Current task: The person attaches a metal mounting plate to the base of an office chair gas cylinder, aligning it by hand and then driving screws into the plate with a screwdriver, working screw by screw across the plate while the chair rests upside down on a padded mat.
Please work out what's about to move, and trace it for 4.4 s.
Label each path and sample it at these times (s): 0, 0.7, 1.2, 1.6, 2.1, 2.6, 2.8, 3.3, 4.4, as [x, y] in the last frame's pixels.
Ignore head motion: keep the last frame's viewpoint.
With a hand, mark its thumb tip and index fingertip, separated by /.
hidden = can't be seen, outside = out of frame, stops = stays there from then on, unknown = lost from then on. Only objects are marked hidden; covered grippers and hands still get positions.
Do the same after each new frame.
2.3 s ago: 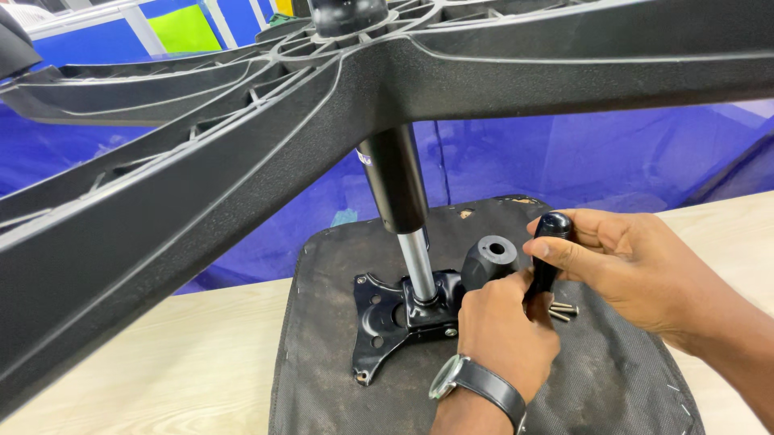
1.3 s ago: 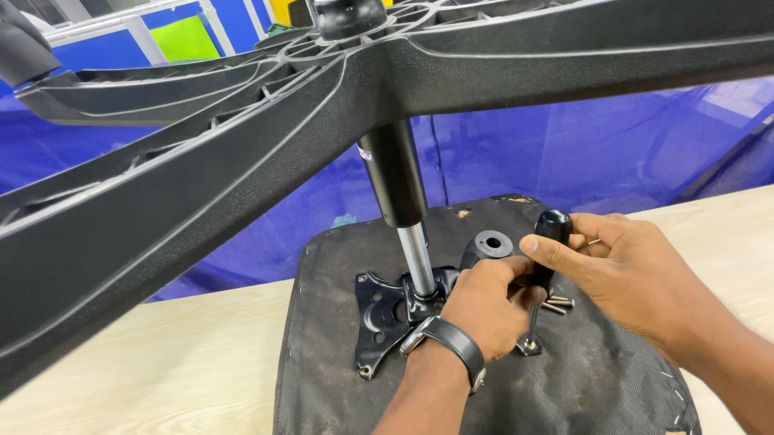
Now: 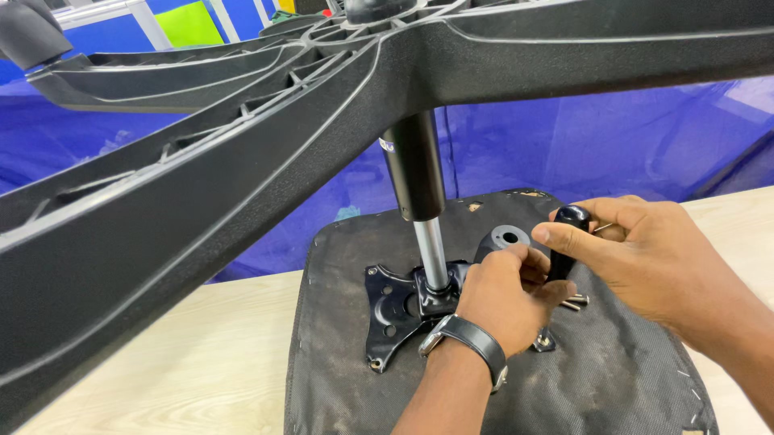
black-handled screwdriver: [561, 259] [553, 258] [548, 258] [544, 255] [566, 259] [555, 258] stops
left hand: [570, 290]/[544, 278] [555, 287]/[547, 275] [567, 287]/[535, 273] [562, 287]/[532, 280] [560, 289]/[554, 273] [559, 292]/[560, 278] [557, 288]/[547, 279] stops
right hand: [551, 233]/[558, 231] [548, 242]/[544, 236] [548, 235]/[534, 222] [551, 235]/[533, 228] [553, 233]/[561, 252] [561, 240]/[556, 210] [554, 245]/[544, 228] [551, 240]/[546, 232] [548, 230]/[550, 223]

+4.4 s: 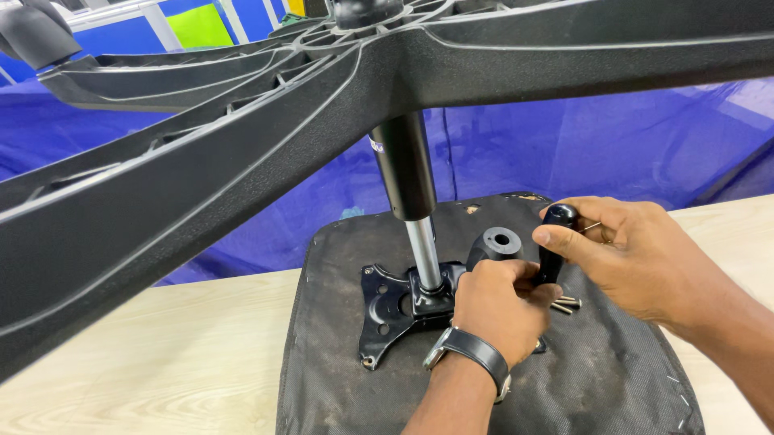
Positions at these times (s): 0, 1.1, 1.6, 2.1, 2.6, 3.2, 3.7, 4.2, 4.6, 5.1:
silver screw: [591, 226] hidden [596, 228] hidden hidden hidden [605, 237] [598, 231] [595, 229] [600, 232]
left hand: [554, 293]/[544, 278] [564, 304]/[528, 289] [546, 285]/[551, 274] [546, 281]/[544, 272] [543, 285]/[552, 269] [547, 288]/[559, 276] [558, 295]/[549, 280] [550, 287]/[549, 269] [558, 289]/[544, 266] [558, 292]/[544, 280]
right hand: [540, 230]/[544, 224] [544, 243]/[553, 250] [558, 243]/[558, 228] [536, 241]/[541, 243] [545, 232]/[536, 217] [564, 251]/[564, 222] [558, 243]/[561, 236] [555, 238]/[555, 220] [556, 242]/[559, 228] [555, 237]/[552, 232]

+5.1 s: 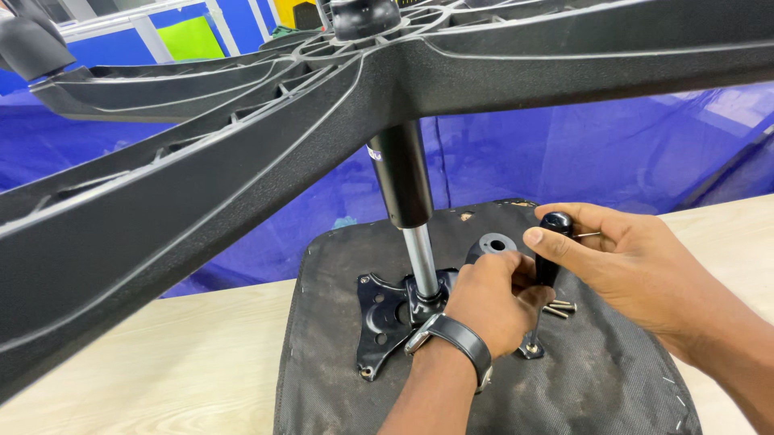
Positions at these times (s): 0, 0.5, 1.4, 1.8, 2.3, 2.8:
left hand: [548, 294]/[534, 282] [542, 301]/[542, 278] [545, 295]/[540, 279] [553, 299]/[528, 269] [570, 302]/[543, 277] [562, 301]/[532, 282]
right hand: [545, 239]/[541, 234] [548, 246]/[543, 228] [549, 240]/[536, 230] [553, 242]/[549, 238] [554, 238]/[558, 226] [555, 242]/[540, 249]

